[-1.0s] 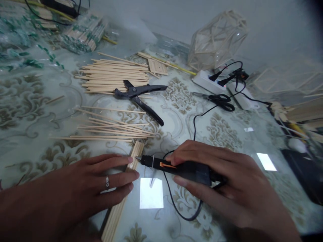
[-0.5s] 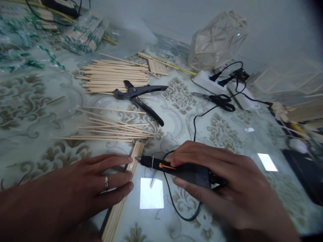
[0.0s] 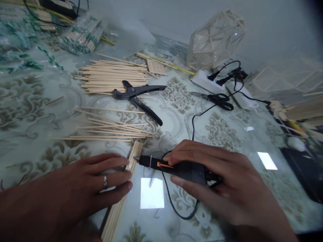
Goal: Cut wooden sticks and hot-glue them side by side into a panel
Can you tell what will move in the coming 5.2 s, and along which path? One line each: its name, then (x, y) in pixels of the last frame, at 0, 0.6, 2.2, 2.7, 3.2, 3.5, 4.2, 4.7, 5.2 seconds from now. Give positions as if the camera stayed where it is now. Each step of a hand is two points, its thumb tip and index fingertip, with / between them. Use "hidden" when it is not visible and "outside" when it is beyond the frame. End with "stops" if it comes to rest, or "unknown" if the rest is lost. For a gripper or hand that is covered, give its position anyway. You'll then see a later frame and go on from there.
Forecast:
black hot glue gun: (180, 169) (180, 171) (179, 172) (177, 182) (177, 178) (177, 176) (177, 173) (174, 167) (180, 148)
long panel of glued wooden sticks: (122, 190) (122, 190) (122, 191) (122, 191) (122, 190) (123, 190) (123, 190) (123, 189) (124, 183)
left hand: (104, 227)/(134, 188) (107, 226)/(135, 189) (105, 226)/(137, 189) (103, 231)/(134, 196) unknown
right hand: (173, 174)/(170, 167) (174, 174)/(169, 167) (176, 175)/(169, 170) (172, 185)/(166, 181) (173, 181)/(169, 177) (173, 180)/(168, 174) (172, 176)/(167, 170) (165, 174)/(159, 161) (171, 155)/(170, 150)

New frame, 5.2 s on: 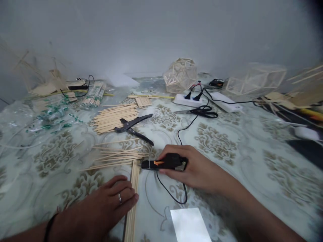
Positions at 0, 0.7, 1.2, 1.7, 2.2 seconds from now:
long panel of glued wooden sticks: (133, 200) (135, 195) (136, 195) (136, 194) (134, 195)
left hand: outside/(141, 203) (133, 216)/(142, 203) unknown
right hand: (159, 170)/(159, 166) (156, 165)/(156, 166) (161, 172)/(153, 165) (155, 166)/(154, 166) (154, 164)/(155, 163)

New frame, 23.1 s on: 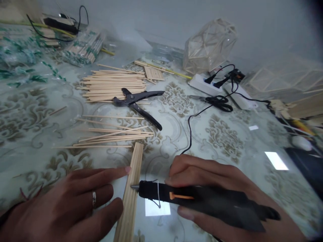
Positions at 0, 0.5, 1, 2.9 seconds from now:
black hot glue gun: (204, 202) (206, 204) (207, 207) (192, 165)
right hand: (176, 205)/(175, 199) (177, 212)/(174, 204) (178, 211)/(172, 202) (174, 176)/(173, 169)

